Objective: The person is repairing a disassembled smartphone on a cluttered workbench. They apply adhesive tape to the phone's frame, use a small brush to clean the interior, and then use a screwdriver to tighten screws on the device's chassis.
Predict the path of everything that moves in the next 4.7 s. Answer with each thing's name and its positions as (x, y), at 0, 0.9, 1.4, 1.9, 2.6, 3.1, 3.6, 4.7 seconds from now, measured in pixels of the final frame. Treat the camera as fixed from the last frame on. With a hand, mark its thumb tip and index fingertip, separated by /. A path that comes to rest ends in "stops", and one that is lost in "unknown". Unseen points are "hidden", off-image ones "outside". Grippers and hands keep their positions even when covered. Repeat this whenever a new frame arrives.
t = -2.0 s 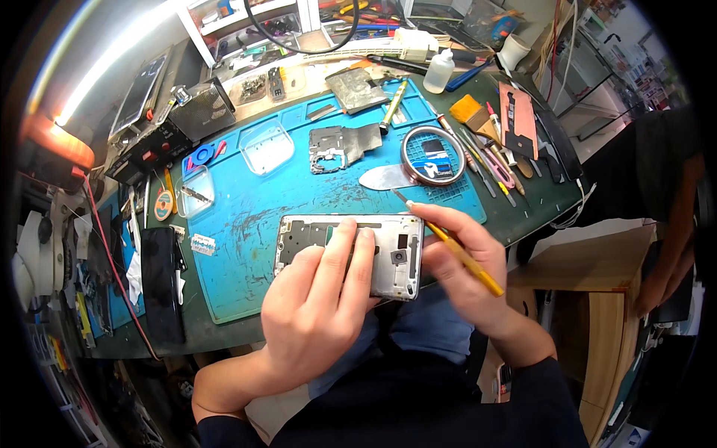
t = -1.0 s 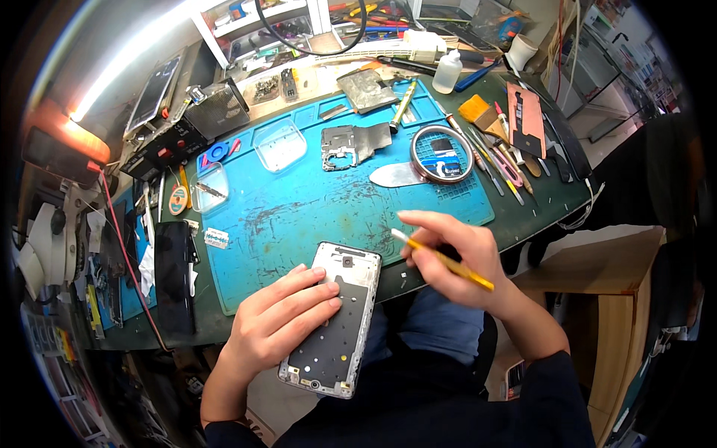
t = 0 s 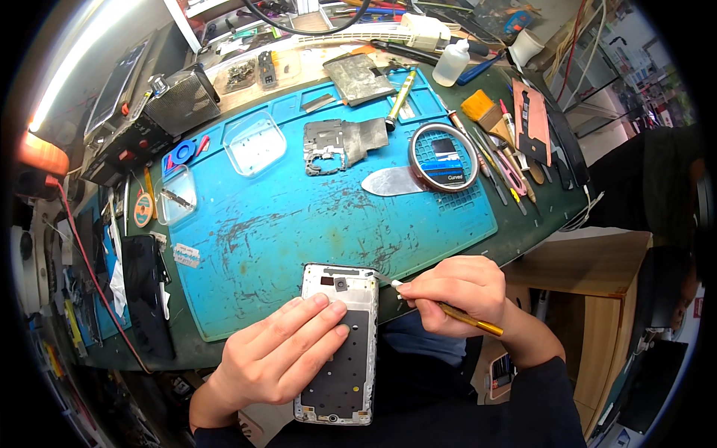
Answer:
silver and black smartphone frame: (337, 344) (340, 343) (317, 311) (308, 287) (301, 273) (305, 258) (306, 251) (320, 326)
gold-handled craft knife: (446, 308) (446, 302) (493, 213) (491, 190) stops
metal tweezers with yellow label: hidden hidden hidden hidden hidden (431, 223) (426, 247) (424, 285)
left hand: (322, 341)/(335, 325) (325, 341)/(337, 325) (296, 315)/(311, 287) (272, 296)/(308, 265) (270, 297)/(304, 264) (290, 313)/(296, 260) (276, 306)/(299, 265) (304, 327)/(325, 296)
right hand: (422, 291)/(405, 290) (413, 292)/(397, 283) (493, 199)/(487, 174) (464, 146)/(465, 143) (468, 134)/(468, 120) (433, 198)/(456, 183) (408, 216)/(425, 197) (388, 280)/(380, 265)

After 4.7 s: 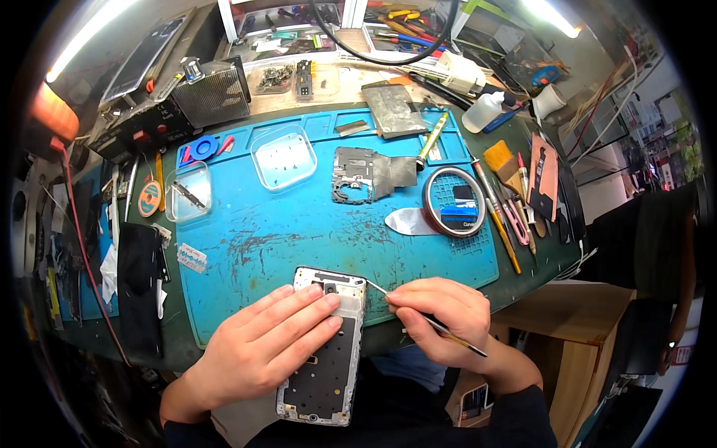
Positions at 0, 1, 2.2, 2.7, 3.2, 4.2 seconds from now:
metal tweezers with yellow label: (429, 319) (431, 310) (436, 302) (429, 298) (397, 292) (386, 258)
right hand: (394, 311)/(391, 296) (394, 303)/(387, 288) (391, 293)/(385, 280) (379, 291)/(370, 276) (356, 284)/(347, 270) (336, 259)/(328, 254)

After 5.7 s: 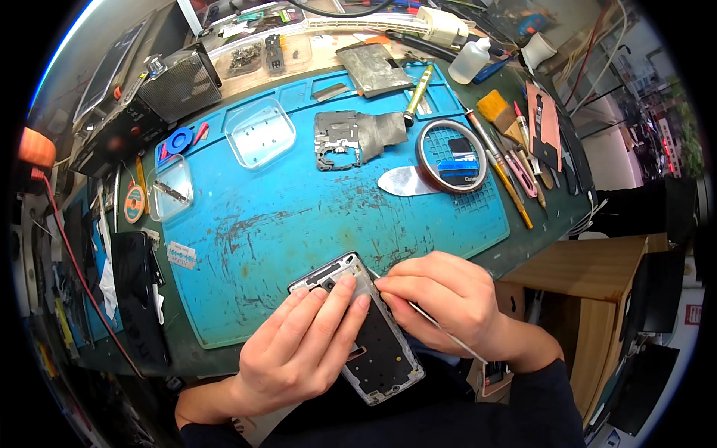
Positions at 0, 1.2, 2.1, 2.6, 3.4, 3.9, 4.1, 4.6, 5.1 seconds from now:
silver and black smartphone frame: (356, 327) (356, 327) (310, 288) (310, 291) (309, 289) (309, 289) (309, 289) (309, 289) (312, 271)
metal tweezers with yellow label: (429, 317) (426, 305) (460, 258) (459, 327) hidden hidden hidden hidden hidden
wooden brush with yellow bristles: (510, 127) (510, 127) (510, 127) (510, 127) (507, 133) (537, 132) (370, 157) (429, 249) (566, 132)
copper-pink and black phone panel: (543, 127) (543, 127) (543, 127) (543, 127) (520, 95) (525, 83) stops
left hand: (343, 325)/(354, 295) (338, 323)/(353, 295) (282, 290)/(284, 252) (303, 344)/(320, 301) (338, 402)/(341, 383) (287, 371)/(265, 333) (270, 345)/(239, 307) (298, 364)/(242, 303) (309, 350)/(308, 309)
right hand: (385, 294)/(385, 280) (378, 284)/(376, 270) (418, 256)/(413, 234) (413, 347)/(403, 336) (530, 171)/(536, 164) (579, 178)/(580, 156) (479, 176)/(461, 156) (513, 207)/(490, 187) (611, 181)/(601, 156)

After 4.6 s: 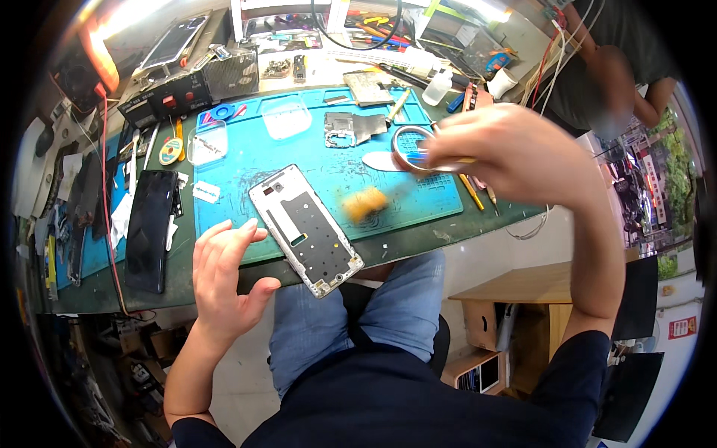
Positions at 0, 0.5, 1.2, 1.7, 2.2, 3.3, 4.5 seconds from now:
silver and black smartphone frame: (305, 230) (307, 230) (309, 247) (316, 239) (316, 240) (302, 238) (288, 216)
metal tweezers with yellow label: hidden hidden (488, 217) (425, 230) (437, 265) (451, 191) (451, 191)
wooden brush with yellow bristles: (398, 188) (492, 121) (461, 140) stops
left hand: (290, 284)/(257, 221) (295, 298)/(303, 245) (325, 303)/(317, 245) (351, 285)/(331, 233) (349, 285)/(338, 247) (325, 297)/(317, 249) (60, 310)/(50, 308)
right hand: (452, 162)/(437, 149) (540, 158)/(528, 140) (502, 195)/(457, 205) (395, 229)/(395, 212) (403, 256)/(404, 247) (468, 177)/(468, 166) unknown

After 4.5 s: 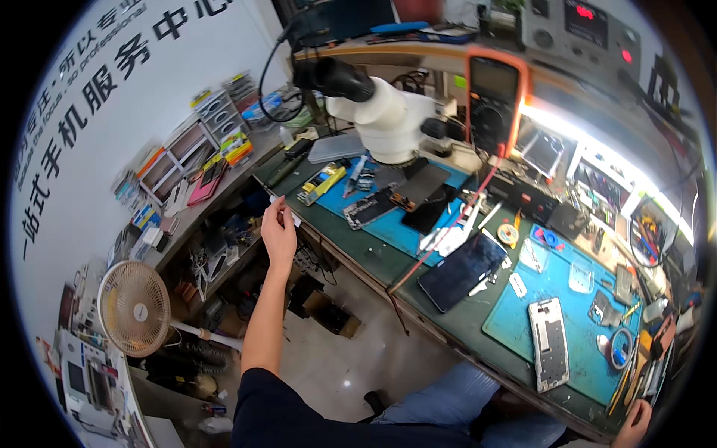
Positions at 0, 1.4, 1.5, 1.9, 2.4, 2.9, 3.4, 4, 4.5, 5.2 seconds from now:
silver and black smartphone frame: (549, 343) (549, 343) (549, 343) (549, 343) (549, 343) (549, 343) (549, 343) (549, 343) (549, 343) (531, 334)
green corded rotary tool: hidden (479, 369) (506, 432) hidden hidden hidden outside (584, 422) (573, 445) (581, 436)
left hand: (292, 211)/(282, 198) (381, 277)/(387, 238) (392, 183)/(393, 175) (443, 118)/(438, 117) (448, 113)/(442, 112) (449, 120)/(443, 114) (421, 116)/(418, 113) (317, 126)/(318, 119) (504, 354)/(561, 327) (515, 326)/(524, 308)

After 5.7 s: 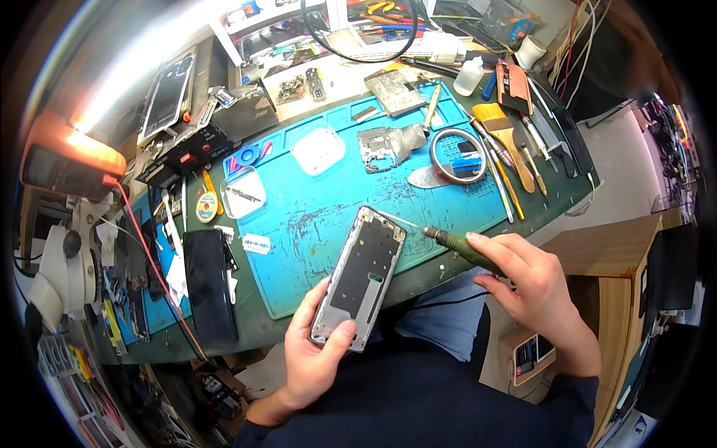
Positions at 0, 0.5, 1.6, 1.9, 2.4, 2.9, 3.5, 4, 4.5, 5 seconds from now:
silver and black smartphone frame: (358, 279) (358, 279) (360, 278) (360, 278) (360, 278) (361, 275) (349, 269) (336, 257) stops
green corded rotary tool: (468, 250) (443, 241) (439, 260) (437, 264) (436, 267) (438, 268) (474, 268) (422, 319) (436, 347) (440, 325)
left hand: (347, 325)/(326, 277) (332, 324)/(323, 285) (338, 322)/(328, 283) (338, 322)/(328, 282) (338, 321)/(328, 281) (338, 318)/(329, 278) (320, 306)/(313, 265) (363, 314)/(367, 273) (417, 334)/(440, 318) (429, 315)/(433, 309)
right hand: (480, 281)/(469, 238) (473, 264)/(447, 233) (473, 283)/(439, 253) (471, 286)/(438, 257) (466, 288)/(436, 259) (455, 296)/(439, 259) (485, 318)/(476, 246) (427, 350)/(405, 294) (440, 339)/(413, 353) (421, 326)/(427, 305)

